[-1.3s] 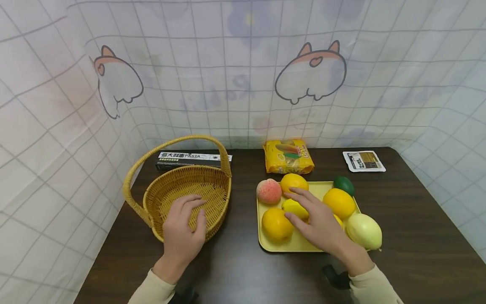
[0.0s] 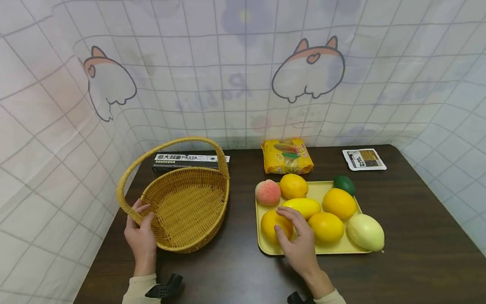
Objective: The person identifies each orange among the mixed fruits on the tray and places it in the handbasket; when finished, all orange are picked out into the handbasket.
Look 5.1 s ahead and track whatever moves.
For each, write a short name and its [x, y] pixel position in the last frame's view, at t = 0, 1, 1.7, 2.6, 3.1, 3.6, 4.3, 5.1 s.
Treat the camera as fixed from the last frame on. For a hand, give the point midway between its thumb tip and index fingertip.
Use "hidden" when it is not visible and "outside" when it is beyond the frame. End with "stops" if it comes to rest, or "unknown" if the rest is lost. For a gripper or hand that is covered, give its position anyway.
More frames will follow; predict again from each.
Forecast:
orange: [276, 225] [271, 230] [269, 227] [232, 204] [207, 201] [191, 203] [176, 207] [176, 213]
right hand: [274, 217] [266, 225] [267, 220] [235, 199] [209, 197] [193, 198] [177, 200] [177, 205]

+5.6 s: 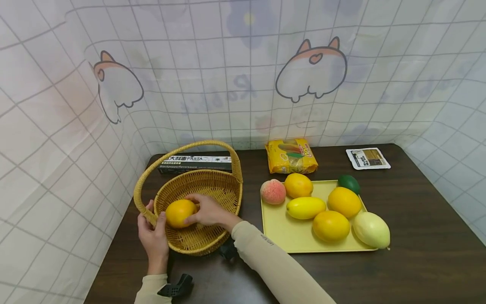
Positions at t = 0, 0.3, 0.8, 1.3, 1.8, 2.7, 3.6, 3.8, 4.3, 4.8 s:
orange: [330, 226] [330, 226] [330, 226] [330, 226] [330, 226] [330, 226] [329, 226] [327, 227] [322, 232] [318, 234]
right hand: [186, 207] [186, 202] [218, 191] [248, 207] [275, 210] [328, 202] [326, 213] [322, 215] [317, 223] [311, 224]

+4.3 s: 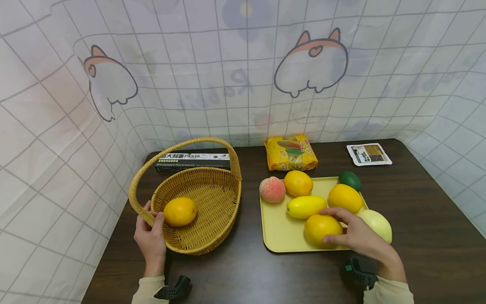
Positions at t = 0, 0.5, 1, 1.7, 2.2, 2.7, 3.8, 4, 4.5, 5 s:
orange: [323, 231] [318, 233] [312, 223] [284, 217] [244, 219] [216, 218] [194, 231] [193, 232] [192, 232] [197, 232]
right hand: [317, 221] [311, 223] [309, 214] [284, 208] [242, 210] [214, 211] [190, 226] stops

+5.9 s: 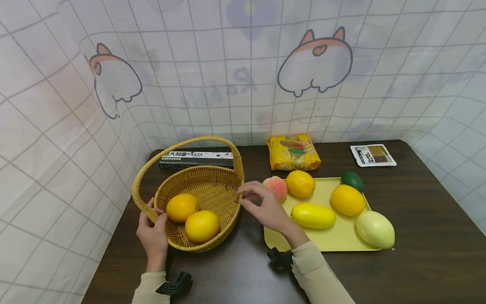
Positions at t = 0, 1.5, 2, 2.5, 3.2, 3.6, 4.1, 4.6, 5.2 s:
orange: [300, 184] [299, 184] [298, 186] [299, 185] [304, 183] [299, 176] [278, 179] [254, 186] [235, 191]
right hand: [238, 196] [297, 178] [298, 181] [297, 181] [304, 178] [300, 170] [278, 173] [256, 181] [237, 187]

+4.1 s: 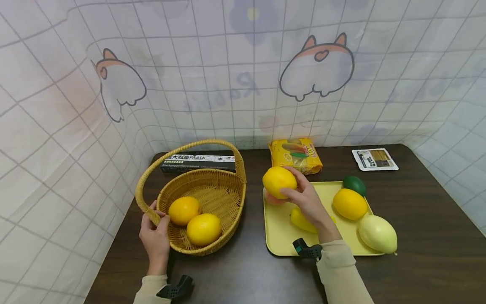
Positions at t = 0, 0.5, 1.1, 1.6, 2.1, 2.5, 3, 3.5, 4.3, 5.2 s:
orange: [279, 182] [256, 189] [237, 194] [216, 197] [208, 192] [206, 191] [207, 193] [208, 194] [214, 194] [214, 194]
right hand: [280, 176] [258, 184] [239, 190] [219, 192] [209, 186] [207, 186] [207, 187] [208, 188] [215, 189] [256, 187]

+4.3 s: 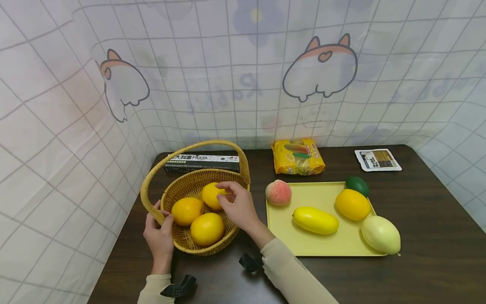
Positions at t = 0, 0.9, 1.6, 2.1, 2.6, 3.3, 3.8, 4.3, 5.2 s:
orange: [353, 204] [353, 204] [353, 204] [353, 204] [353, 204] [348, 203] [340, 205] [329, 200] [325, 199]
right hand: [218, 189] [259, 187] [310, 171] [345, 172] [356, 180] [349, 192] [336, 193] [326, 188] [323, 189]

